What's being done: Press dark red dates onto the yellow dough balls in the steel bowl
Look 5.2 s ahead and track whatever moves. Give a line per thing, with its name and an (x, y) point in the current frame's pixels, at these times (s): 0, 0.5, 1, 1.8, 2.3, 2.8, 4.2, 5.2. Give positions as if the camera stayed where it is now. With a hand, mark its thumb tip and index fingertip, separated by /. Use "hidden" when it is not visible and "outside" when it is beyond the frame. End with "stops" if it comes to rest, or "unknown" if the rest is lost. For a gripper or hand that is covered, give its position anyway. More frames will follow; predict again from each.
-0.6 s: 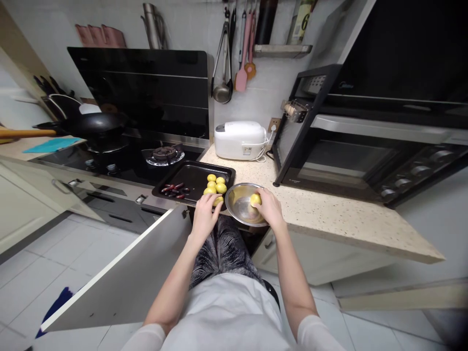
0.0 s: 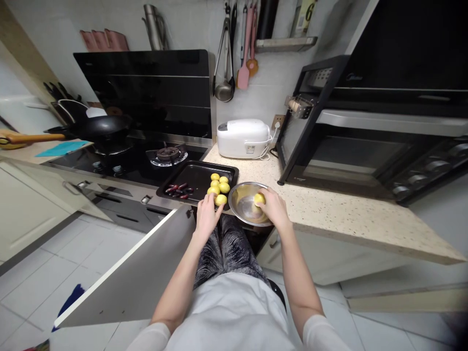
yellow dough ball: (221, 200) (221, 197) (251, 197) stops
yellow dough ball: (213, 191) (213, 191) (213, 191) (213, 191) (214, 189) (214, 189) (262, 210) (263, 211)
left hand: (222, 203)/(218, 198) (222, 202)/(218, 193) (249, 202)/(254, 195) (247, 197)/(252, 192) (217, 187)/(219, 181) (218, 195)/(216, 186) (259, 224)/(261, 218) (222, 194)/(226, 182)
right hand: (259, 203)/(257, 194) (262, 203)/(258, 195) (264, 203)/(259, 195) (264, 204)/(258, 197) (269, 210)/(264, 202) (272, 209)/(266, 203) (261, 212)/(262, 206) (264, 211)/(262, 210)

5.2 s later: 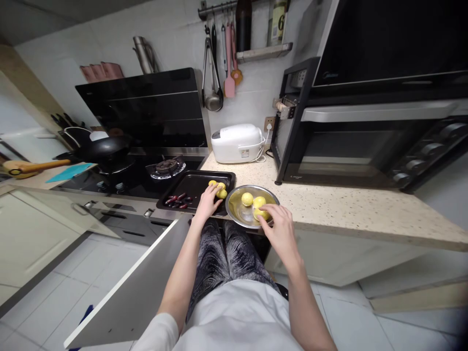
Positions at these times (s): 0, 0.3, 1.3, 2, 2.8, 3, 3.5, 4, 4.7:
yellow dough ball: (222, 193) (221, 194) (240, 205) stops
yellow dough ball: (213, 190) (213, 190) (213, 190) (213, 190) (214, 192) (214, 191) (238, 206) (240, 208) (243, 214)
left hand: (221, 200)/(223, 188) (222, 201)/(223, 191) (238, 210)/(242, 202) (237, 207)/(240, 200) (215, 198)/(219, 190) (214, 198)/(217, 190) (237, 212)/(241, 201) (238, 215)/(245, 207) (235, 215)/(245, 210)
right hand: (260, 214)/(258, 212) (264, 213)/(262, 213) (263, 215)/(262, 215) (260, 214)/(258, 215) (242, 212)/(236, 210) (242, 212)/(236, 210) (249, 213)/(241, 210) (254, 215)/(243, 213) (255, 214)/(243, 210)

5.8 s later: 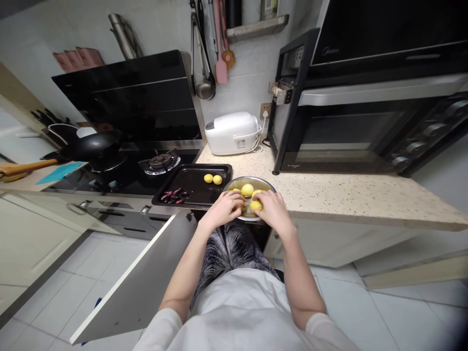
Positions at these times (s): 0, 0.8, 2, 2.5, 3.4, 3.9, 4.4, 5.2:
yellow dough ball: (242, 208) (241, 202) (239, 203) (240, 204) (239, 202) (241, 200) (249, 197) (249, 197)
yellow dough ball: (208, 177) (208, 177) (208, 177) (208, 177) (208, 177) (208, 177) (210, 177) (242, 200)
left hand: (241, 208)/(247, 211) (244, 206)/(249, 204) (243, 207)/(245, 204) (242, 203)/(244, 204) (244, 205)/(248, 199) (247, 206)/(250, 198) (210, 184)/(216, 175) (247, 207)/(249, 195)

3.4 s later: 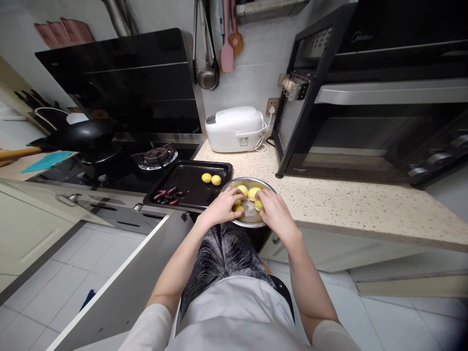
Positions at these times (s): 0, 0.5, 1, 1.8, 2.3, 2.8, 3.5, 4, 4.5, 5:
yellow dough ball: (239, 210) (241, 208) (248, 205) stops
yellow dough ball: (206, 177) (206, 177) (208, 176) (242, 207) (240, 213) stops
yellow dough ball: (216, 179) (216, 179) (216, 179) (216, 179) (216, 179) (216, 179) (216, 179) (212, 182) (230, 195) (256, 212)
left hand: (244, 211)/(248, 204) (246, 212)/(251, 204) (208, 183)/(214, 174) (247, 215)/(250, 201) (240, 216)/(246, 210) (239, 212)/(243, 209) (224, 195)/(228, 186) (211, 187)/(216, 178) (246, 203)/(246, 192) (256, 216)/(260, 204)
right hand: (265, 207)/(255, 202) (262, 209)/(253, 202) (260, 209)/(253, 203) (255, 211)/(249, 200) (249, 213)/(247, 201) (258, 207)/(251, 199) (261, 210)/(254, 201) (261, 208)/(255, 203) (259, 212)/(255, 213) (266, 214)/(257, 211)

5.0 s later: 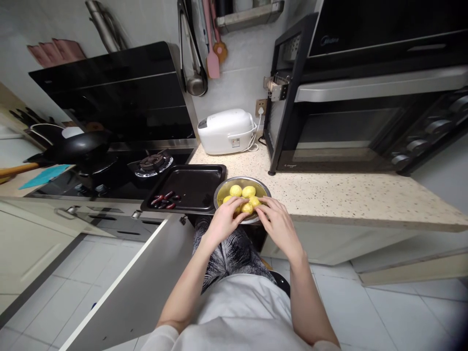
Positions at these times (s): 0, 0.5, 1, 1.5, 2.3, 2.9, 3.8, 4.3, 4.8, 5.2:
handful of dark red dates: (165, 200) (165, 200) (165, 200) hidden hidden hidden (173, 190) (184, 192) (220, 232) (218, 228)
left hand: (249, 213)/(252, 201) (247, 214)/(248, 213) (239, 216)/(244, 204) (186, 199)/(175, 187) (182, 194)/(175, 190) (182, 198)/(177, 193) (183, 195)/(179, 192) (198, 189)/(195, 183) (241, 230)/(237, 220) (229, 219)/(235, 217)
right hand: (258, 210)/(250, 208) (262, 208)/(254, 208) (262, 211)/(256, 203) (260, 224)/(252, 221) (254, 226)/(246, 224) (254, 226)/(246, 223) (252, 226)/(244, 224) (253, 227)/(243, 224) (237, 234)/(225, 224) (252, 216)/(250, 211)

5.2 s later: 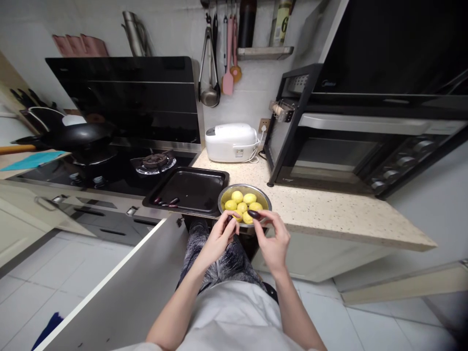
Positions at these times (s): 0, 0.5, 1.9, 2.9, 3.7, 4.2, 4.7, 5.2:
dark red date: (254, 214) (253, 200) (251, 201) hidden hidden hidden hidden (253, 198)
dark red date: hidden hidden (236, 223) (250, 207) stops
right hand: (257, 219)/(256, 214) (255, 202)/(253, 199) (244, 229)/(239, 222) (254, 209)/(251, 207) (245, 206)/(244, 204) (248, 202)/(245, 204) (246, 203)/(244, 202) (256, 200)/(249, 199)

